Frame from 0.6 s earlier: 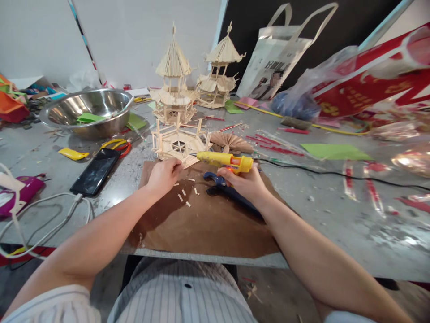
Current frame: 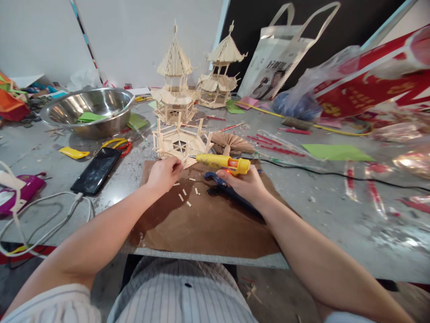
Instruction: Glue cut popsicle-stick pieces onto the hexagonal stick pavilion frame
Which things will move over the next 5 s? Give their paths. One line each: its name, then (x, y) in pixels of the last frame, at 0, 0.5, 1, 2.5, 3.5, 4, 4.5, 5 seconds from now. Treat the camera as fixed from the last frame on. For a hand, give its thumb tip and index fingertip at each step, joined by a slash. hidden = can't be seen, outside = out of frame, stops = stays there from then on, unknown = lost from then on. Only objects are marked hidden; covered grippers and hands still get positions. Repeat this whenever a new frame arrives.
yellow hot glue gun: (226, 163) (227, 163) (226, 163) (227, 163) (228, 161) (217, 171) stops
thin cut popsicle stick: (185, 161) (185, 160) (185, 160) (185, 160) (183, 156) (176, 163) stops
left hand: (181, 165)/(179, 168) (181, 165)/(179, 168) (181, 166)/(179, 168) (181, 166)/(178, 167) (183, 161)/(182, 169) (175, 152)/(171, 154) stops
right hand: (215, 172)/(218, 173) (216, 172)/(219, 174) (215, 172)/(217, 173) (216, 171)/(219, 173) (217, 170)/(220, 173) (209, 181)/(214, 181) stops

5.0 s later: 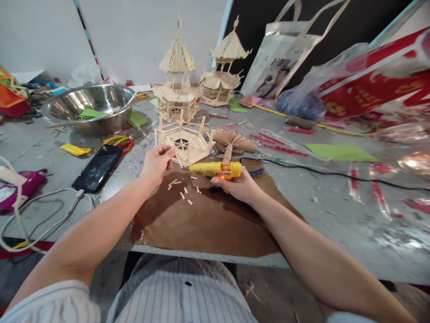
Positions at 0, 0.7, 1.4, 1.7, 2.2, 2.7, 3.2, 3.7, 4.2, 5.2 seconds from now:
yellow hot glue gun: (218, 170) (218, 170) (218, 170) (218, 169) (218, 170) (217, 170) (217, 171) (239, 155) (252, 129) hidden
thin cut popsicle stick: (177, 160) (177, 159) (177, 159) (177, 159) (178, 161) (178, 162) (178, 161) (180, 163) (186, 171) (174, 163)
left hand: (176, 148)/(174, 153) (177, 148)/(177, 153) (175, 150)/(179, 151) (177, 150)/(178, 153) (177, 150)/(175, 153) (178, 150)/(174, 154) (177, 149)/(172, 153) (177, 150)/(173, 154) (182, 159)/(177, 164) (170, 156)/(170, 159)
right hand: (209, 181)/(217, 181) (209, 181)/(217, 180) (209, 180)/(216, 180) (209, 181)/(216, 180) (209, 181)/(215, 180) (207, 182)/(214, 181) (208, 182)/(212, 182) (225, 163)/(230, 165) (246, 126)/(247, 138) (228, 141)/(229, 143)

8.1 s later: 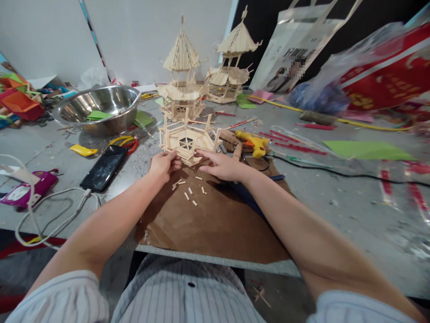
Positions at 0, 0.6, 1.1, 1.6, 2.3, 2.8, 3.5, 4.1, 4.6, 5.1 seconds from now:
thin cut popsicle stick: (179, 183) (179, 183) (179, 183) (179, 183) (179, 183) (179, 183) (179, 183) (178, 181) (183, 175) (189, 169)
left hand: (175, 151)/(174, 154) (175, 151)/(175, 155) (174, 153)/(177, 156) (175, 153)/(176, 155) (176, 152)/(176, 155) (175, 152)/(176, 155) (184, 170)/(185, 172) (175, 182)/(177, 184) (178, 176)/(182, 180) (185, 171)/(189, 171)
right hand: (200, 169)/(192, 151) (201, 169)/(193, 151) (200, 169)/(191, 150) (200, 169)/(192, 151) (201, 170)/(192, 151) (201, 169)/(192, 151) (212, 171)/(210, 173) (215, 175)/(215, 177) (236, 152)/(233, 154) (240, 172)/(243, 170)

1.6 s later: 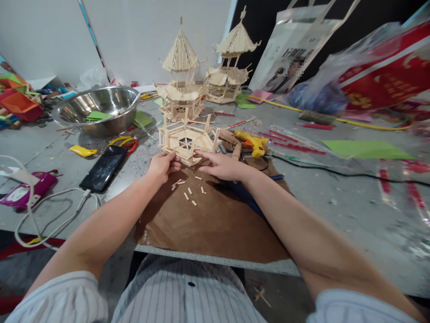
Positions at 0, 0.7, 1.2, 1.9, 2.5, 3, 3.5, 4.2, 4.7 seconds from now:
thin cut popsicle stick: (179, 183) (179, 183) (179, 183) (179, 183) (178, 181) (183, 175) (188, 169) (195, 177) (193, 174)
left hand: (174, 153)/(175, 155) (175, 153)/(175, 155) (175, 153)/(176, 155) (183, 170)/(185, 172) (174, 182)/(176, 184) (177, 176)/(182, 180) (184, 171)/(189, 171) (188, 177)/(184, 181) (188, 175)/(187, 178)
right hand: (200, 169)/(192, 151) (200, 170)/(191, 151) (200, 169)/(191, 151) (211, 171)/(209, 173) (215, 175)/(215, 177) (235, 152)/(232, 154) (239, 171)/(243, 170) (255, 149)/(267, 148) (262, 141)/(257, 151)

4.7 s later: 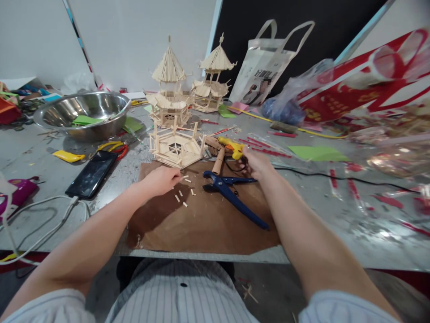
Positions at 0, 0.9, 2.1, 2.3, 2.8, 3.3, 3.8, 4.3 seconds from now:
yellow hot glue gun: (232, 147) (243, 138) (221, 162) stops
thin cut popsicle stick: (184, 178) (184, 171) (183, 166) stops
left hand: (180, 178)/(178, 181) (181, 174)/(178, 180) (175, 169)/(173, 171) stops
right hand: (242, 147)/(239, 156) (237, 157)/(235, 151) (211, 174)/(212, 169) stops

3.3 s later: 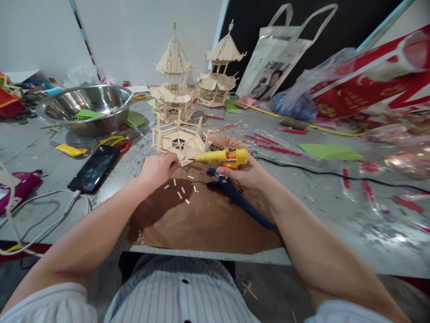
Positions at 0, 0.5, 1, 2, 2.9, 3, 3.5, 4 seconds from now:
yellow hot glue gun: (225, 158) (227, 158) (227, 158) (228, 157) (260, 138) (259, 141) (243, 149) (247, 152)
thin cut popsicle stick: (185, 162) (185, 162) (185, 162) (184, 163) (164, 160) (162, 160) (153, 158) (156, 158)
left hand: (176, 164)/(175, 165) (177, 163)/(175, 165) (178, 163)/(177, 165) (176, 163)/(176, 166) (172, 159)/(169, 166) (169, 161)/(165, 167) (151, 160)/(148, 163) (152, 159)/(151, 161)
right hand: (215, 171)/(213, 164) (216, 172)/(214, 164) (216, 172)/(214, 165) (216, 170)/(215, 164) (250, 138)/(253, 142) (247, 143)/(249, 145) (248, 145)/(254, 157) (207, 145)/(203, 144)

